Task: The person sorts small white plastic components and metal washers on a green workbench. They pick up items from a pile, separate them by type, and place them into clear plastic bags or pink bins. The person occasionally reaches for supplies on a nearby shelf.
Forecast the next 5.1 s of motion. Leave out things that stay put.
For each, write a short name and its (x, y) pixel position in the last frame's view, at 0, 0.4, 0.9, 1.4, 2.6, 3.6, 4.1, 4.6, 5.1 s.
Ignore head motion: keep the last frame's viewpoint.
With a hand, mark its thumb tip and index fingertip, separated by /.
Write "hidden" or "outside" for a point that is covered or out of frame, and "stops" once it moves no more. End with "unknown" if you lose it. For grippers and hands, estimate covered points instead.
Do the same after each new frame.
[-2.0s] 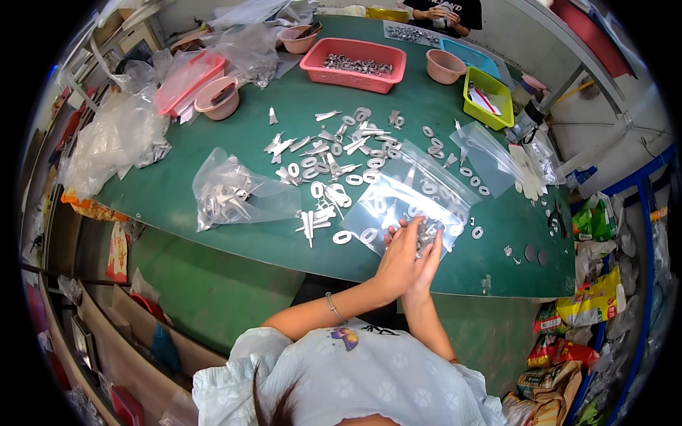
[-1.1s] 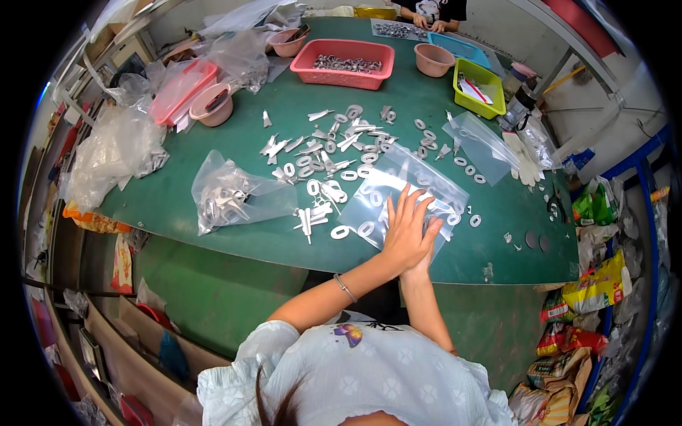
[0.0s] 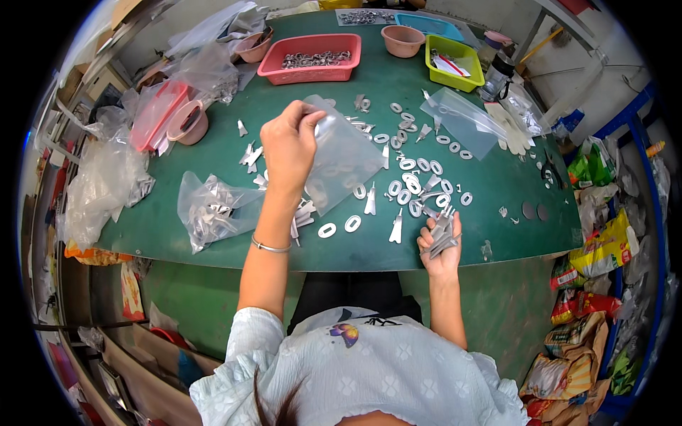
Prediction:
clear plastic zip bag: (341, 158) (413, 188) (422, 185) (429, 212) (352, 123) (346, 105) stops
bunch of tapered metal parts: (440, 233) (438, 244) (441, 244) (445, 259) hidden (332, 124) stops
left hand: (318, 115)/(317, 118) (418, 240)/(422, 210) (398, 217)/(397, 214) (421, 239)/(412, 234) (374, 146)/(364, 146) (306, 151)/(280, 132) (378, 215)/(369, 193) (374, 208)/(370, 193) (376, 198)/(373, 185)
right hand: (457, 215)/(442, 215) (454, 224)/(437, 228) (459, 227)/(441, 229) (453, 234)/(434, 236) (375, 89)/(345, 92) (384, 159)/(394, 143) (400, 218)/(415, 213) (425, 210)/(421, 207) (426, 212)/(431, 200)

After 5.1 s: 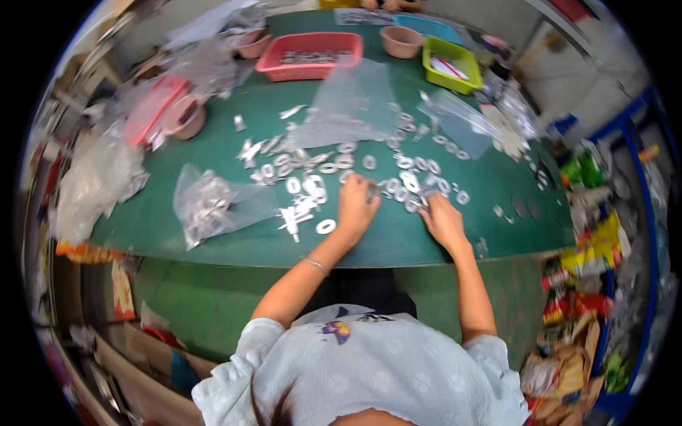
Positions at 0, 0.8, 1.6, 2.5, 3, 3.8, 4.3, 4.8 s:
bunch of tapered metal parts: (371, 192) hidden (379, 234) (364, 226) stops
small metal fragment: hidden hidden hidden (397, 185) (415, 205) (421, 172) (442, 177) (461, 182)
left hand: (378, 197)/(375, 184) (365, 187)/(376, 186) (370, 210)/(390, 215) (380, 219)/(378, 212) (383, 222)/(381, 217) (380, 226)/(379, 219) stops
right hand: (426, 212)/(431, 200) (358, 194)/(359, 174) (439, 190)/(434, 178) (395, 195)/(395, 187) (421, 200)/(407, 194) (420, 175)/(421, 170) (470, 178)/(467, 178) (462, 179)/(465, 184)

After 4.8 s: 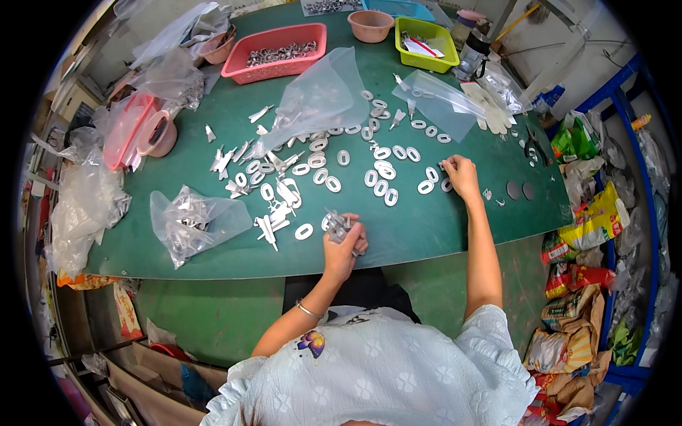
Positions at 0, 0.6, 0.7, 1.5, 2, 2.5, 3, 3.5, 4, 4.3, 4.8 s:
bunch of tapered metal parts: (338, 227) (339, 228) (339, 226) (343, 228) (345, 228) (345, 229) (348, 228) (345, 229) (359, 196) (369, 175) (363, 176)
left hand: (358, 226)/(356, 217) (359, 225)/(356, 217) (359, 226)/(357, 217) (361, 227)/(360, 219) (363, 228)/(361, 219) (364, 228)/(362, 219) (366, 227)/(364, 219) (361, 227)/(360, 219) (364, 187)/(364, 174) (379, 168)/(376, 155) (371, 167)/(368, 156)
right hand: (443, 162)/(447, 165) (433, 162)/(434, 155) (431, 157)/(433, 154) (371, 151)/(382, 142) (386, 124)/(385, 130) (364, 147)/(377, 144) (439, 151)/(445, 149) (407, 111)/(418, 110) (380, 179)/(387, 182) (398, 130)/(394, 120) (393, 125)/(398, 125)

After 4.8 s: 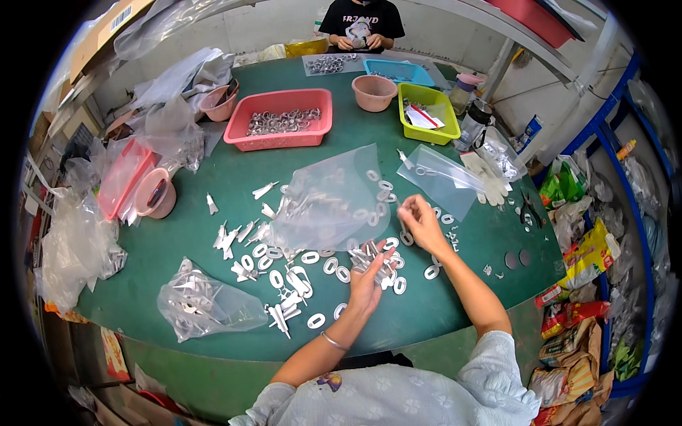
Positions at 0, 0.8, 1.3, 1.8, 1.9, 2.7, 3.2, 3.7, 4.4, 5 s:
clear plastic zip bag: (330, 202) (330, 202) (330, 202) (330, 202) (330, 202) (320, 205) (329, 216) (319, 223) (305, 218) (298, 227)
bunch of tapered metal parts: (372, 263) (378, 265) (382, 267) (396, 283) (374, 302) (382, 291) (346, 282) (355, 283) (333, 239) (342, 237)
left hand: (380, 256)/(375, 242) (385, 257)/(382, 246) (389, 258)/(389, 249) (404, 282)/(403, 265) (384, 301)/(383, 278) (406, 291)/(396, 251) (369, 272)/(364, 270) (379, 279)/(378, 265) (336, 216)/(341, 218) (350, 217)/(352, 220)
right hand: (401, 211)/(404, 210) (409, 201)/(404, 190) (435, 178)/(435, 175) (432, 203)/(419, 198) (422, 201)/(400, 191) (365, 192)/(372, 196) (381, 200)/(381, 187) (335, 187)/(345, 184) (336, 170)/(345, 167) (336, 192)/(363, 192)

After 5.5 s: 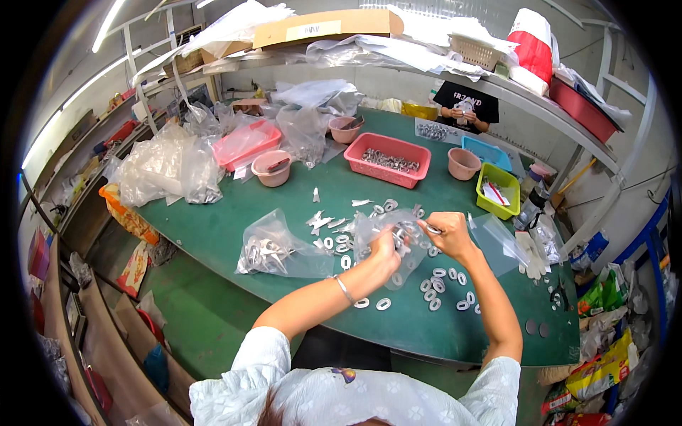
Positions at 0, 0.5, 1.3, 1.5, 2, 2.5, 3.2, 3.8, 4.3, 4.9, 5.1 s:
clear plastic zip bag: (390, 243) (393, 231) (390, 239) (393, 239) (396, 222) (395, 242) stops
few tapered metal parts: hidden hidden (418, 207) (418, 207) (418, 207) (418, 207) (419, 213) (445, 216) (407, 243) (461, 272) (455, 284)
left hand: (394, 222)/(401, 224) (391, 202)/(389, 198) (373, 278)/(349, 252) (375, 266)/(359, 242) (383, 235)/(367, 211) (384, 258)/(363, 235) (331, 314)/(316, 295) (334, 305)/(331, 296) (337, 303)/(332, 293) (336, 302)/(333, 292) (348, 307)/(347, 296)
right hand: (420, 225)/(435, 230) (423, 214)/(424, 218) (470, 218)/(471, 219) (472, 207)/(474, 208) (417, 223)/(415, 217) (444, 241)/(442, 236) (417, 211)/(428, 212) (448, 223)/(453, 225) (408, 249)/(415, 248) (467, 269)/(467, 275) (458, 278)/(459, 286)

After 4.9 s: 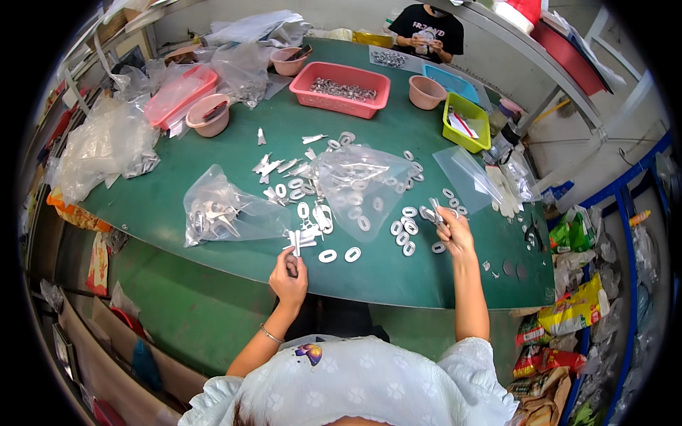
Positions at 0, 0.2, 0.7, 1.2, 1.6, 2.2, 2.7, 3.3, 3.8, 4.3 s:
clear plastic zip bag: (358, 185) (358, 185) (358, 185) (355, 178) (337, 115) (220, 108) (204, 138) stops
few tapered metal parts: (437, 214) (429, 226) (426, 221) hidden hidden hidden hidden hidden hidden hidden
metal ring with stem: hidden hidden hidden hidden hidden (320, 154) (320, 154) (349, 176) (327, 146) (371, 153)
left hand: (298, 259)/(293, 249) (312, 263)/(309, 251) (351, 244)/(314, 217) (327, 176)/(317, 154) (313, 77)/(301, 54) (172, 81)/(153, 68) (162, 137)/(151, 131) (236, 264)/(213, 254) (248, 253)/(224, 243) (249, 254)/(227, 244)
right hand: (440, 208)/(441, 215) (430, 218)/(432, 225) (421, 222)/(424, 222) (380, 173)/(389, 159) (393, 119)/(388, 116) (263, 77)/(249, 74) (326, 130)/(324, 128) (353, 189)/(346, 169) (335, 148)/(333, 145) (377, 157)/(371, 144)

